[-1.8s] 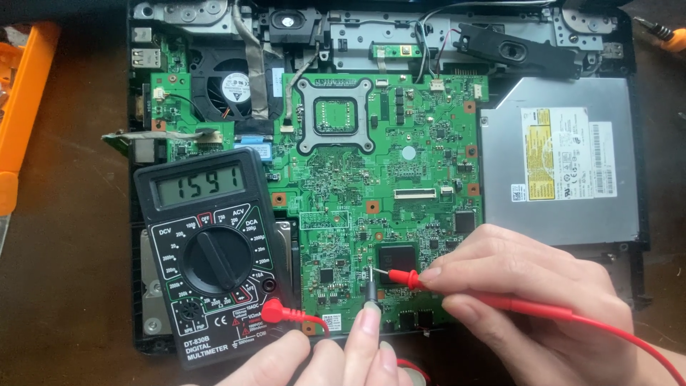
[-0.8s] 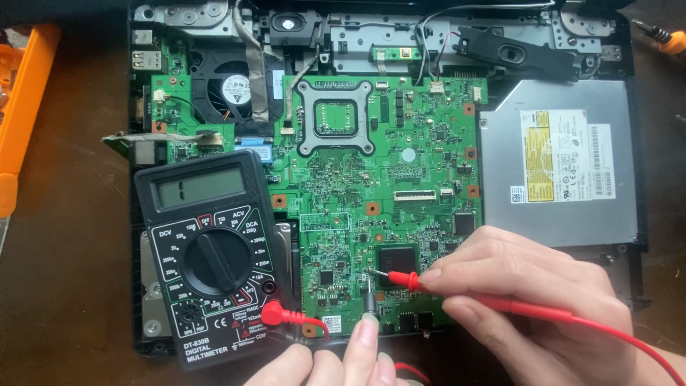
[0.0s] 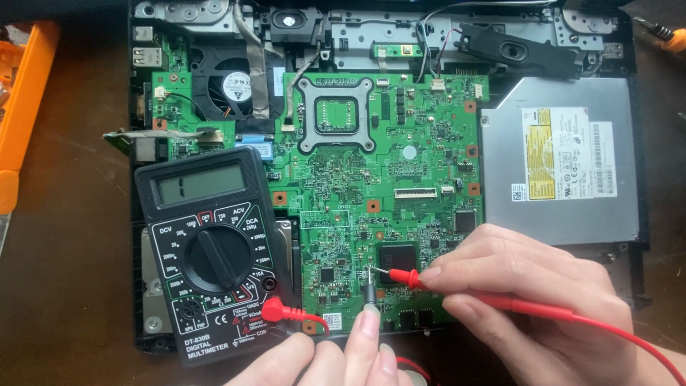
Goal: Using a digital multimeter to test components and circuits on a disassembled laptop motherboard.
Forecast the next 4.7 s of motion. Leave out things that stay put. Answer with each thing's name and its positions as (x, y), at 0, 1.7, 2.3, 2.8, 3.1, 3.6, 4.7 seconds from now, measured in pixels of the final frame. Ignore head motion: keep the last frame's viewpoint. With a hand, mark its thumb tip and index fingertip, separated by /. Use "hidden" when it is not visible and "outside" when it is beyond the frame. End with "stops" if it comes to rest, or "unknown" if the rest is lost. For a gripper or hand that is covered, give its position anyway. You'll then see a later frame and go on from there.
red multimeter probe: (482, 297) (481, 301) (477, 307) (477, 309) (478, 310) (484, 302) (480, 305)
right hand: (452, 297)/(426, 280) (445, 301)/(421, 282) (440, 307)/(419, 281) (439, 308)/(418, 282) (439, 310)/(419, 284) (448, 299)/(427, 277) (445, 303)/(422, 279)

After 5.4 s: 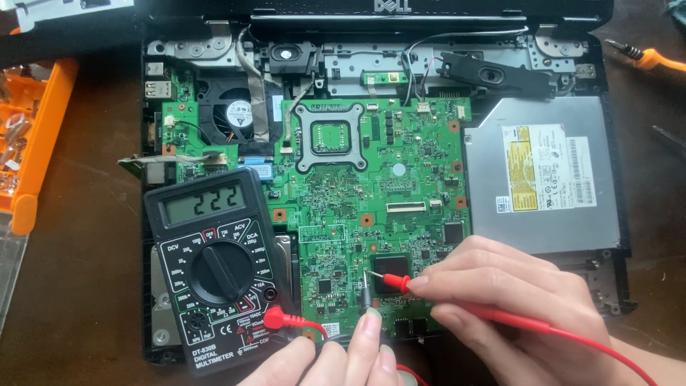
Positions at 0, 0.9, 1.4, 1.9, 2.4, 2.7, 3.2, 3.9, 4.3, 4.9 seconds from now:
red multimeter probe: (469, 308) (467, 305) (457, 310) (455, 313) (454, 313) (454, 315) (453, 317) (454, 315) (454, 314) (472, 312)
black multimeter probe: (367, 299) hidden hidden (358, 297) (358, 297) (358, 297) (357, 296) (357, 291) stops
right hand: (435, 308)/(414, 289) (436, 309)/(412, 287) (426, 312)/(403, 284) (424, 320)/(400, 288) (425, 314)/(401, 285) (426, 316)/(401, 286) (426, 322)/(400, 289) unknown

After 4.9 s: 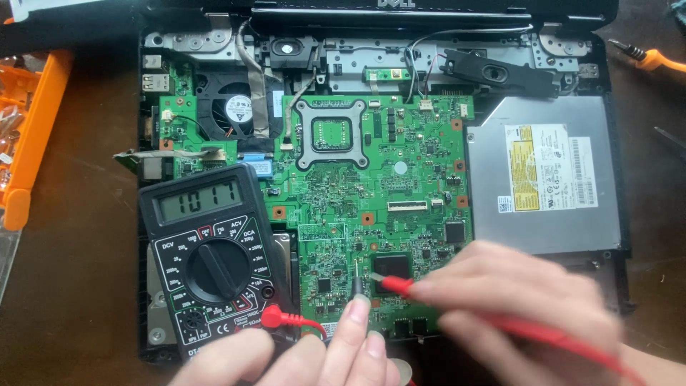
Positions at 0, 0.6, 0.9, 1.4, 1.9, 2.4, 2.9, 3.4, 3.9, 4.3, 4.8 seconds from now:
red multimeter probe: (477, 314) (499, 279) (495, 283) (493, 282) (493, 283) (497, 281) (497, 282) (499, 283) (502, 292) (493, 316) outside
black multimeter probe: (357, 289) (382, 270) (384, 273) (385, 273) (385, 275) (389, 279) (388, 277) (388, 280) (430, 361) (390, 351) (329, 377)
left hand: (395, 377)/(369, 339) (388, 322)/(387, 314) (395, 328)/(387, 321) (394, 331)/(388, 323) (392, 333)/(385, 323) (399, 331)/(391, 327) (399, 332)/(388, 329) (395, 337)/(386, 332) (395, 347)/(394, 328) (377, 327)/(380, 308) outside/(378, 375)
right hand: (437, 321)/(412, 289) (471, 273)/(446, 264) (471, 275)/(443, 267) (465, 276)/(440, 266) (465, 281)/(439, 265) (472, 273)/(445, 263) (474, 275)/(445, 261) (476, 277)/(447, 263) (474, 284)/(449, 268) (462, 308)/(451, 293) outside/(443, 372)

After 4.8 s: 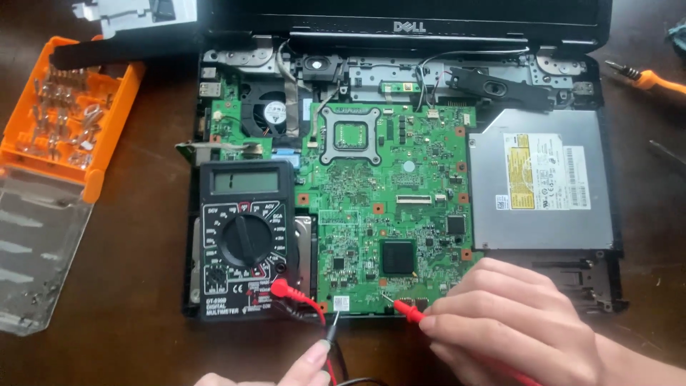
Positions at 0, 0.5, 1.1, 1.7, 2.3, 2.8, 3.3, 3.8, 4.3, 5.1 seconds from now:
red multimeter probe: (463, 344) (463, 349) (411, 295) (414, 291) (413, 299) (414, 302) (415, 303) (416, 308) (414, 312) (407, 313)
black multimeter probe: (330, 335) (322, 325) (322, 320) (327, 315) (327, 317) (328, 321) (328, 320) (329, 321) (329, 322) (323, 330)
left hand: (370, 355)/(373, 333) (314, 374)/(312, 353) (338, 367)/(314, 359) (346, 363)/(327, 356) (342, 365)/(322, 353) (344, 367)/(324, 356) (343, 363)/(322, 356) (342, 362)/(325, 358) (341, 364)/(326, 359) (328, 385)/(315, 365)
right hand: (421, 341)/(426, 326) (429, 332)/(427, 326) (390, 295)/(384, 292) (394, 294)/(390, 292) (396, 301)/(392, 294) (397, 304)/(391, 301) (396, 304)/(392, 303) (394, 308)/(386, 302) (390, 312)/(385, 307) (384, 314)/(375, 304)

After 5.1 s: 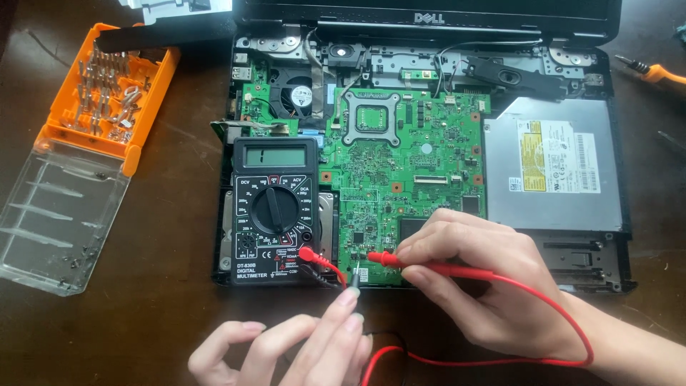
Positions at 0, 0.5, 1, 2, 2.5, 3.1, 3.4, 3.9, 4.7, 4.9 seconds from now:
black multimeter probe: (355, 282) (351, 277) (351, 277) (352, 277) (348, 269) stops
left hand: (360, 329)/(348, 311) (352, 316)/(344, 302) (360, 314)/(349, 306) (361, 318)/(352, 311) (361, 310)/(349, 299) unknown

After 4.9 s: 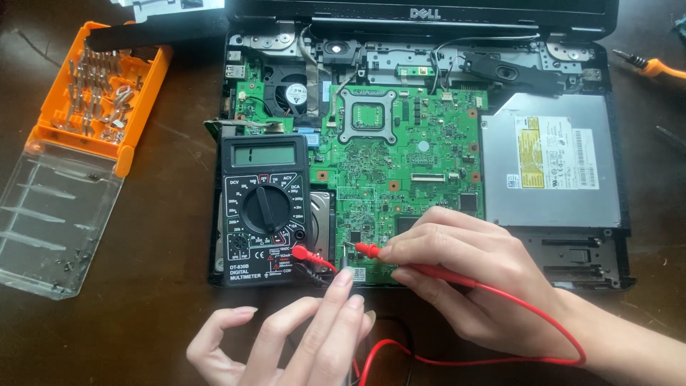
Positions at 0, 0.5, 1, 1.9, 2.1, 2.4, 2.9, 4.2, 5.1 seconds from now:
red multimeter probe: (416, 266) (418, 267) (420, 266) (440, 259) (441, 260) (437, 261) (438, 261) (435, 263) (444, 260)
black multimeter probe: (344, 264) (344, 263) (346, 264) (357, 265) (356, 265) (356, 264) (357, 265) (357, 264) (363, 265)
left hand: (357, 301)/(350, 292) (358, 302)/(350, 292) (359, 303)/(350, 292) (372, 307)/(363, 300) (372, 308)/(361, 299) (373, 308)/(361, 299) (372, 305)/(362, 298) (373, 302)/(365, 296) (373, 300)/(372, 300)
right hand: (400, 274)/(386, 261) (401, 273)/(388, 259) (404, 273)/(391, 262) (419, 257)/(408, 257) (418, 259)/(408, 256) (418, 260)/(406, 256) (420, 260)/(407, 257) (419, 268)/(401, 262) (424, 260)/(410, 256)

